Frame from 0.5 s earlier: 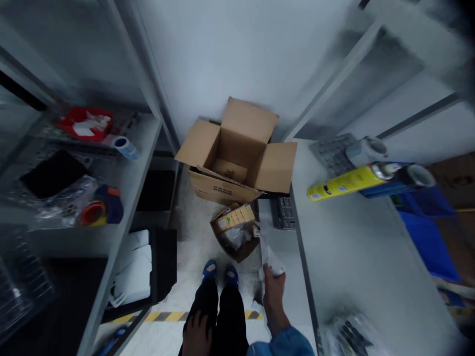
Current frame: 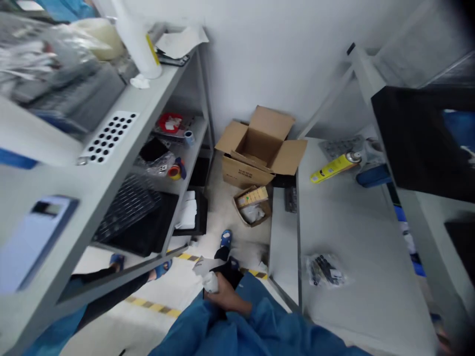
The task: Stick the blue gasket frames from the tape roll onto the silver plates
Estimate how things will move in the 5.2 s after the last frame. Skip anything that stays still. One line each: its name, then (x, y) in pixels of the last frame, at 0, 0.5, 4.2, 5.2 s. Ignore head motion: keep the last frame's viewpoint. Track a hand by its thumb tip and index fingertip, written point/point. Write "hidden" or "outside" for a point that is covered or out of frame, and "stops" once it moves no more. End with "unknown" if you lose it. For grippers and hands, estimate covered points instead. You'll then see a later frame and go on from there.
small white tape roll with ring stickers: (247, 243) (168, 332) outside outside

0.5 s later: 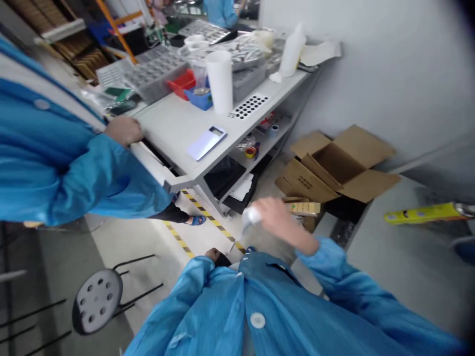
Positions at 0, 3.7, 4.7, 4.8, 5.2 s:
small white tape roll with ring stickers: (251, 217) outside outside outside outside
left hand: (226, 249)/(223, 246) outside outside outside outside
right hand: (262, 216)/(253, 211) (4, 103)/(6, 106) outside outside outside

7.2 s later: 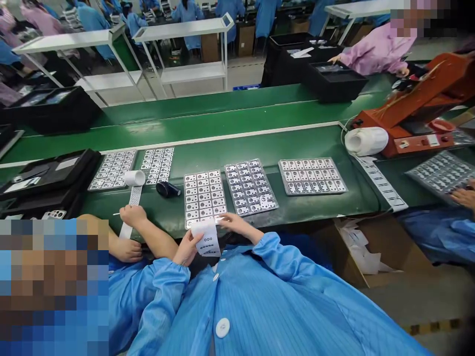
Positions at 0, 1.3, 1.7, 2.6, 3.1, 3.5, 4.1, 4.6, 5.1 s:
small white tape roll with ring stickers: (206, 237) (136, 284) (138, 253) (146, 182) (150, 182) (147, 182) (140, 183) stops
dark blue round magnifier: (168, 189) (168, 189) (168, 189) (168, 189) (168, 189) (168, 189) (168, 189) (166, 196) (175, 169)
left hand: (204, 234)/(203, 227) (171, 269)/(169, 265) (168, 241)/(167, 241) (147, 215)/(150, 219) (145, 210)/(144, 206) (155, 210)/(153, 206) (206, 238)/(210, 235) (210, 266)/(212, 266) (217, 264)/(217, 263)

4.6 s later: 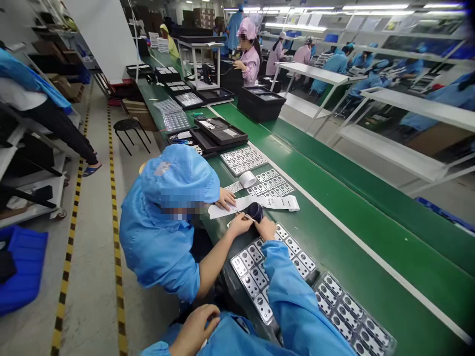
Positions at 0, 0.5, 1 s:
dark blue round magnifier: (255, 212) (284, 204) (282, 209)
left hand: (219, 321)/(220, 322) (222, 324)/(222, 321) (205, 325)/(205, 323)
right hand: (256, 221)/(261, 220) (284, 214)/(289, 214) (294, 233)/(300, 229)

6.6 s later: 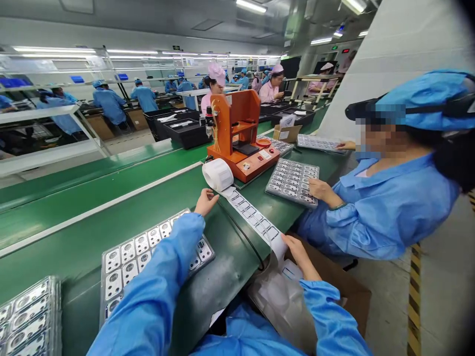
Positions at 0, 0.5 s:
left hand: (220, 197)/(213, 193) (225, 180)/(212, 178)

